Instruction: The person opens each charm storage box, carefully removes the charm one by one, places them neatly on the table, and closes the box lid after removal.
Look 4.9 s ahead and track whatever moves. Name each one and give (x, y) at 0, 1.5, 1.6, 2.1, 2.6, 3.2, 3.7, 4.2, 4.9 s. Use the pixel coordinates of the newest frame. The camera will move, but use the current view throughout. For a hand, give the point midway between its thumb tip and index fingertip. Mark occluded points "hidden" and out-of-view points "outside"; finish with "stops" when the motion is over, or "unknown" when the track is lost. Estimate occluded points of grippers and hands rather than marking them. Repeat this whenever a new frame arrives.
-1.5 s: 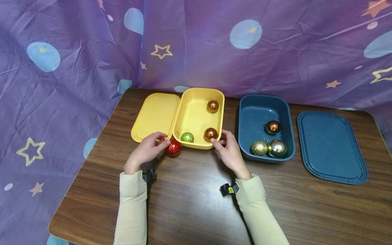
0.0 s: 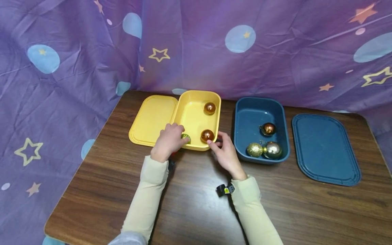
green glitter ball ornament: (185, 138) (186, 137) (186, 135) (181, 126) (179, 125) (179, 129) (179, 134) (181, 139) (182, 151)
left hand: (192, 136) (195, 133) (195, 132) (187, 124) (182, 122) (184, 127) (185, 132) (187, 138) (188, 151)

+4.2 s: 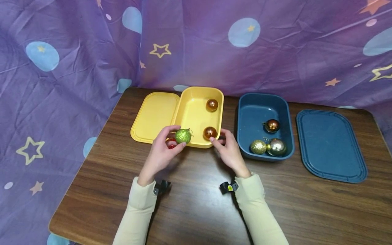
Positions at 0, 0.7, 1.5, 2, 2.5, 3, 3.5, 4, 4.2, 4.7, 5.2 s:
green glitter ball ornament: (183, 137) (184, 149) (189, 165) (189, 164) (190, 159) stops
left hand: (189, 135) (191, 149) (197, 165) (196, 164) (197, 158) (199, 157) (199, 156) (199, 155) (199, 155) (199, 156) (192, 139)

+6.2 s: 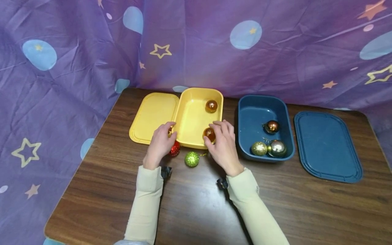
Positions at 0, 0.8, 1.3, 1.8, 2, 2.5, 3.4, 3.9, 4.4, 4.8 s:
shiny copper ball ornament: (209, 134) (208, 134) (208, 134) (208, 131) (209, 130) (217, 127) (223, 143) (220, 152) (219, 158) (220, 160)
right hand: (213, 131) (214, 132) (212, 133) (211, 128) (211, 128) (219, 126) (228, 143) (225, 152) (224, 157) (226, 160)

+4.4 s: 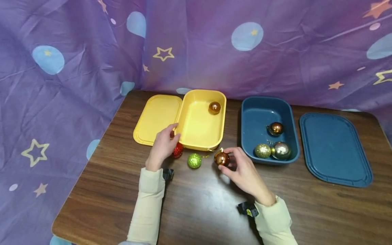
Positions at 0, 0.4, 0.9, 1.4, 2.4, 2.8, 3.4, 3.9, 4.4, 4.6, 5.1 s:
shiny copper ball ornament: (222, 159) (222, 162) (225, 165) (228, 169) (227, 170) (226, 169) (226, 169) (220, 165) (218, 162) stops
right hand: (227, 159) (228, 162) (230, 165) (233, 169) (232, 169) (231, 167) (231, 166) (229, 165) (230, 161) (230, 160) (232, 154)

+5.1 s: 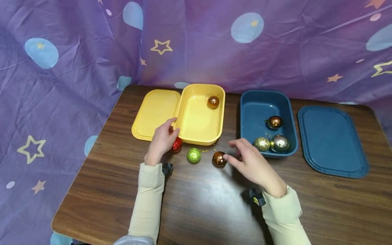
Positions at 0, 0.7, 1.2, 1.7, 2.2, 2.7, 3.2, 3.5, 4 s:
shiny copper ball ornament: (213, 102) (213, 102) (213, 103) (212, 102) (213, 105) (213, 111) (211, 114) (209, 109) (217, 104)
right hand: (232, 149) (224, 106) (217, 105) (215, 107) (215, 107) (215, 113) (214, 114) (213, 111) (220, 107)

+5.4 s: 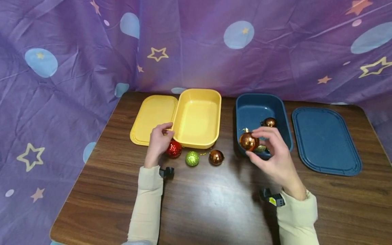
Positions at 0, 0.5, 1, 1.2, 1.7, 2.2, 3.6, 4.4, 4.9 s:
shiny copper ball ornament: (249, 142) (251, 149) (250, 155) (249, 160) (244, 166) (241, 168) stops
right hand: (255, 145) (257, 152) (256, 158) (255, 162) (249, 169) (247, 169) (245, 166) stops

